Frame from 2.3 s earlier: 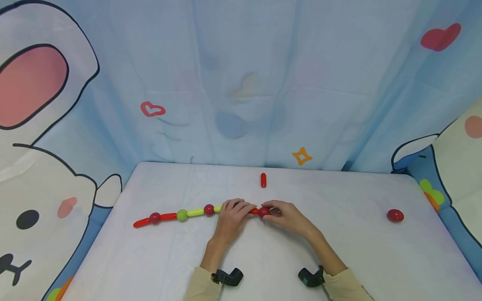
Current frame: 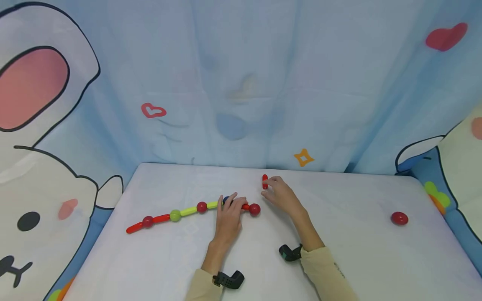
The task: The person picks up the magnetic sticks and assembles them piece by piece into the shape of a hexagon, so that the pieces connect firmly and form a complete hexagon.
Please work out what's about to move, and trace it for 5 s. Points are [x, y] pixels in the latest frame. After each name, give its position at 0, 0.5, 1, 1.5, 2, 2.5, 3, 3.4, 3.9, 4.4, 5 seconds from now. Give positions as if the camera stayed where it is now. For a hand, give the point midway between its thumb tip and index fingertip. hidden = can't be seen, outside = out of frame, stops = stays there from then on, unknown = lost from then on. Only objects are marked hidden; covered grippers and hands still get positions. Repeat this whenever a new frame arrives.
red magnetic stick: [265, 181] [268, 184] [269, 190] [268, 208] [265, 212] [265, 213] [262, 212] [263, 211] stops
right hand: [275, 187] [279, 188] [282, 192] [282, 208] [280, 213] [280, 212] [278, 212] [278, 211] [302, 196] [365, 191] [383, 191]

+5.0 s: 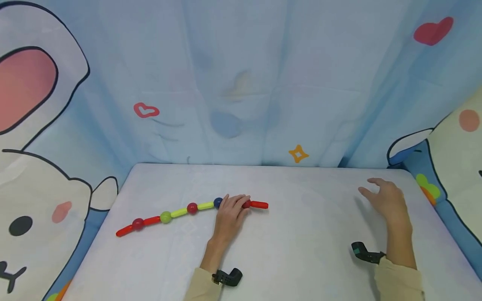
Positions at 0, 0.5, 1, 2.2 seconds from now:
red magnetic ball: hidden hidden [382, 199] [294, 191]
right hand: [375, 184] [391, 194] [384, 194] [304, 190]

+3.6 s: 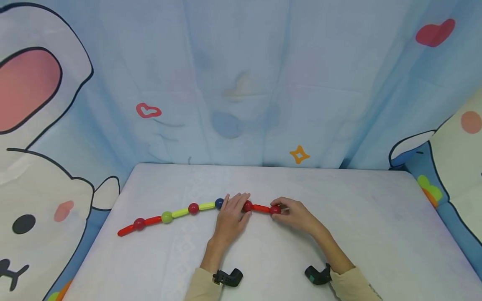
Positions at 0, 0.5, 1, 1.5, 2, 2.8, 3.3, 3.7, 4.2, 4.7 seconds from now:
magnetic stick and ball chain: [194, 208] [197, 208] [207, 206] [217, 198] [221, 197] [223, 188] [222, 186] stops
red magnetic stick: [261, 209] [265, 207] [275, 202] [284, 198] [287, 196] [286, 195] [285, 201] [281, 207] [272, 212] [266, 213]
red magnetic ball: [276, 211] [278, 210] [289, 204] [297, 200] [301, 199] [300, 200] [297, 207] [293, 216] [281, 223] [270, 228]
left hand: [263, 201] [245, 200] [204, 210] [207, 203] [193, 210] [203, 219] [209, 220] unknown
right hand: [284, 209] [287, 209] [297, 202] [305, 198] [310, 197] [309, 198] [307, 207] [303, 213] [290, 219] [279, 224]

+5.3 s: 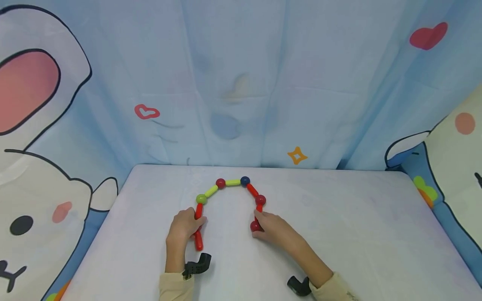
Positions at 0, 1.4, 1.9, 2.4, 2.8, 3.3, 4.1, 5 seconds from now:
magnetic stick and ball chain: [221, 183] [222, 181] [221, 183] [223, 186] [224, 185] [225, 188] [230, 187] [231, 186]
red magnetic stick: [259, 210] [260, 209] [261, 208] [261, 207] [260, 207] [262, 211] [262, 220] [263, 223]
red magnetic ball: [256, 227] [255, 226] [256, 225] [256, 223] [256, 223] [257, 225] [257, 234] [259, 236]
left hand: [216, 218] [231, 229] [238, 226] [245, 229] [252, 225] [232, 208] [233, 206] [240, 206]
right hand: [267, 224] [267, 224] [268, 222] [267, 221] [267, 223] [271, 211] [277, 208] [274, 208]

